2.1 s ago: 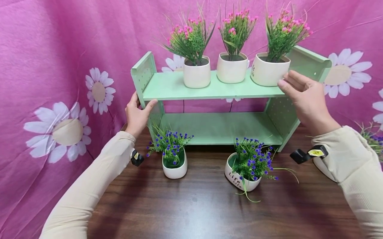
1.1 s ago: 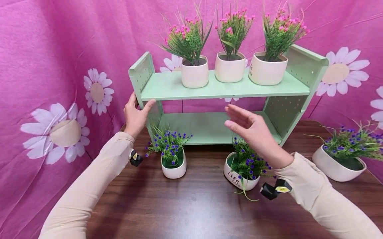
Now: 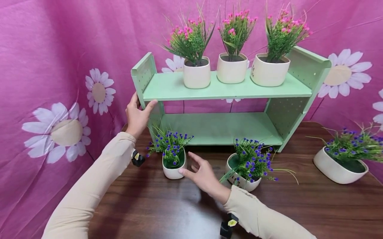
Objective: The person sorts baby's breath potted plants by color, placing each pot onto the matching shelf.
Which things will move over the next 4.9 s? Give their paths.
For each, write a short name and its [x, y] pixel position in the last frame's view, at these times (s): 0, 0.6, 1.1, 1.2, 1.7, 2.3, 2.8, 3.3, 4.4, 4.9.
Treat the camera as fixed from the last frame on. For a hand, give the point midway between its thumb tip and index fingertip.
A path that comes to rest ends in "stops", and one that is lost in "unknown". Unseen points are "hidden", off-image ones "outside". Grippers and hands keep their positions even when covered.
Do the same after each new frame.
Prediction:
small white pot with purple flowers: [174, 160] [174, 160] [174, 160] [173, 160] [175, 161] [166, 160] [166, 160] [169, 161] [183, 145] [191, 137]
right hand: [187, 162] [181, 164] [181, 163] [181, 163] [182, 164] [172, 165] [172, 162] [176, 163] [190, 147] [197, 140]

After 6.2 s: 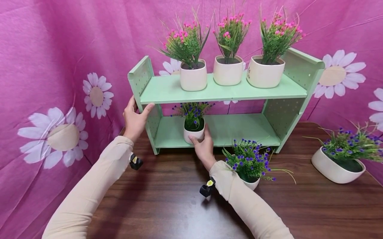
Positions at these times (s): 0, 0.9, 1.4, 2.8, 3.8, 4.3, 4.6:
right hand: [202, 129] [201, 125] [202, 124] [207, 130] [290, 134] [294, 156] [284, 166]

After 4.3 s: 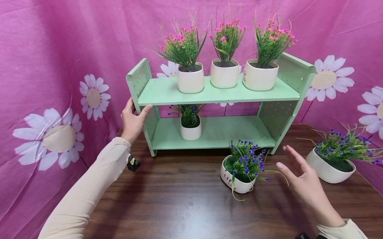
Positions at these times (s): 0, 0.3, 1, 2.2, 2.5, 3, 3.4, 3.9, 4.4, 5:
white lettered pot with purple flowers: [240, 171] [240, 171] [240, 169] [242, 150] [239, 141] [232, 131] [227, 125] [225, 122] stops
right hand: [288, 156] [278, 166] [250, 178] [252, 158] [248, 150] [240, 139] [235, 129] [231, 124] stops

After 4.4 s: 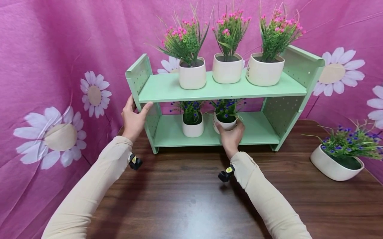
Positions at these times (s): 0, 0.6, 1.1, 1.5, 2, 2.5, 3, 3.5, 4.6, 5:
right hand: [231, 120] [231, 121] [233, 122] [237, 126] [250, 135] [268, 144] [297, 158] [335, 176] [358, 169] [355, 166]

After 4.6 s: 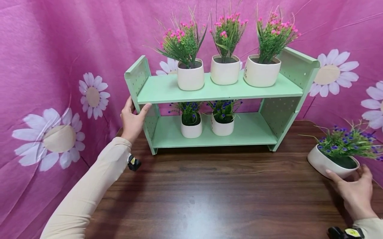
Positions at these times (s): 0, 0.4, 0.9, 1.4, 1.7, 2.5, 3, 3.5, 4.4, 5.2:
oval white pot with purple flowers: [336, 156] [336, 156] [335, 156] [335, 157] [331, 161] [307, 157] [289, 148] [274, 137] [261, 124] [257, 120]
right hand: [354, 168] [351, 165] [349, 164] [347, 166] [343, 169] [321, 168] [303, 160] [286, 146] [271, 129] [265, 124]

